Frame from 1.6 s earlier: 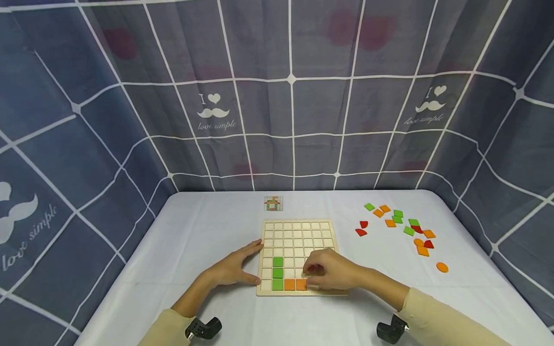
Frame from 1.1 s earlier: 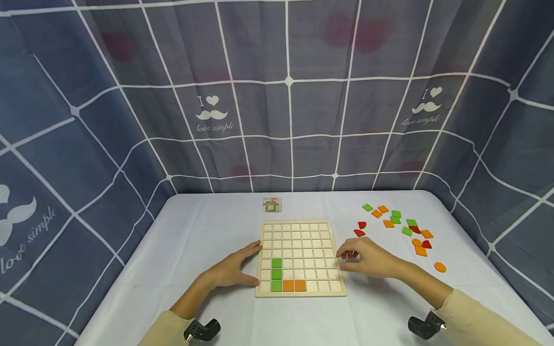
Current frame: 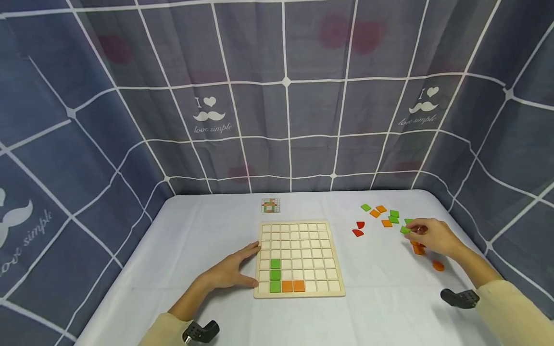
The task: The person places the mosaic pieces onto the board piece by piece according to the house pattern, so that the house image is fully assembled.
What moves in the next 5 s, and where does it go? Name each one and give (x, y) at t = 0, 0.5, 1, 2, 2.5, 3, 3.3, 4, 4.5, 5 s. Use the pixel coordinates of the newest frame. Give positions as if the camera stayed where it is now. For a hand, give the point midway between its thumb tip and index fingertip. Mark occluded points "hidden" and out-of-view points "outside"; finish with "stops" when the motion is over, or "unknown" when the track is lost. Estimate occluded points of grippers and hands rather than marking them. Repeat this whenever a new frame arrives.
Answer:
green square tile: (405, 230) (404, 230) (402, 230) (371, 235) (350, 245) (329, 266) (318, 279) (311, 285) stops
right hand: (406, 235) (407, 236) (407, 235) (373, 239) (351, 249) (328, 272) (317, 285) (309, 292) (310, 292) (330, 266)

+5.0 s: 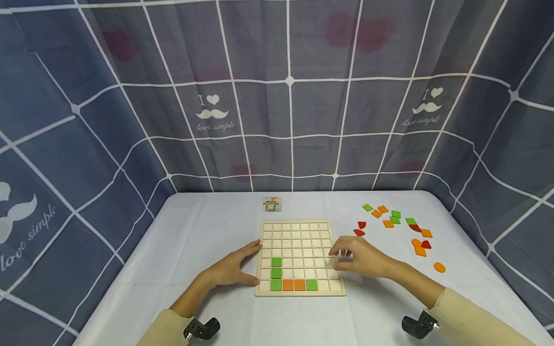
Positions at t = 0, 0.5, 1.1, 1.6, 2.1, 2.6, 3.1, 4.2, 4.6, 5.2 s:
green square tile: (395, 220) (395, 220) (395, 220) (395, 220) (395, 221) (396, 220) (378, 218) (329, 253) (314, 270) (310, 274)
right hand: (331, 265) (364, 230) (394, 215) (398, 222) (398, 224) (397, 222) (379, 221) (329, 258) (313, 275) (307, 279)

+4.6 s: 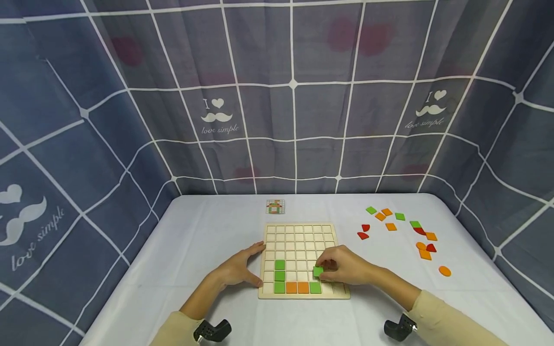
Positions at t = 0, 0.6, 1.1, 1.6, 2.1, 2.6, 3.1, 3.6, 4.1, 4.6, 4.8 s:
green square tile: (415, 224) (415, 224) (415, 224) (415, 224) (415, 224) (415, 224) (414, 223) (410, 222) (403, 219) (372, 219) (360, 223)
right hand: (317, 277) (311, 281) (313, 278) (332, 257) (368, 223) (406, 212) (415, 226) (412, 224) (402, 219) (371, 221) (360, 225)

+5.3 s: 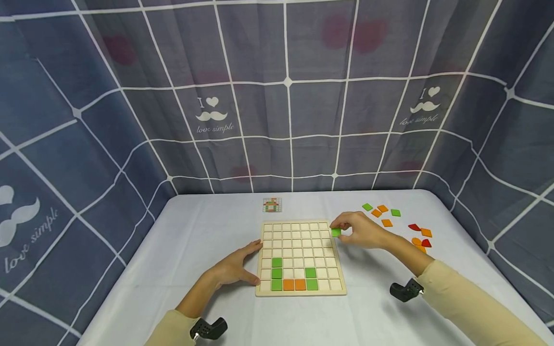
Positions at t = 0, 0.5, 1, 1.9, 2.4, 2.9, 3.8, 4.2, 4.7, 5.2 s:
green square tile: (336, 233) (317, 251) (309, 261) stops
orange square tile: (387, 223) (387, 223) (387, 223) (387, 223) (387, 223) (387, 223) (387, 223) (385, 222) (374, 217) (344, 222)
right hand: (335, 234) (315, 255) (306, 265) (311, 263) (337, 240) (370, 227) (386, 224) (385, 224) (374, 220) (344, 224)

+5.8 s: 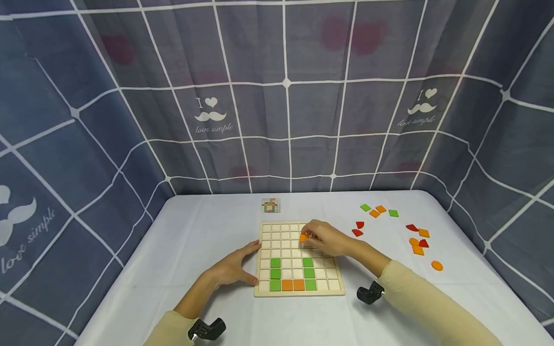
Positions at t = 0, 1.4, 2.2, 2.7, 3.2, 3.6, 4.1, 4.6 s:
orange square tile: (304, 237) (275, 252) stops
right hand: (301, 241) (270, 255) (309, 240) (351, 226) (388, 219) (419, 227) (429, 236) (427, 233)

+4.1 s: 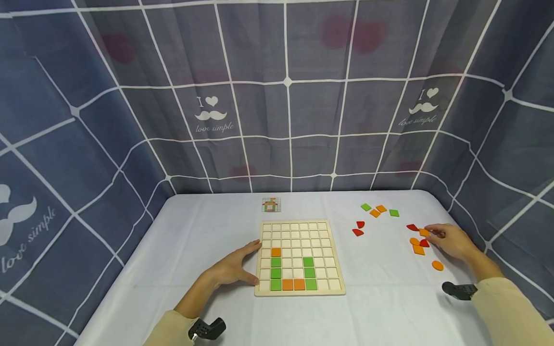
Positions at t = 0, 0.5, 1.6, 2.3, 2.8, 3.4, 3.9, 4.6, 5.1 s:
orange square tile: (424, 233) (423, 228) (361, 214) (311, 230) (287, 249) stops
right hand: (429, 236) (428, 233) (362, 218) (311, 233) (287, 253) (283, 255) (286, 253) (337, 238) (386, 241)

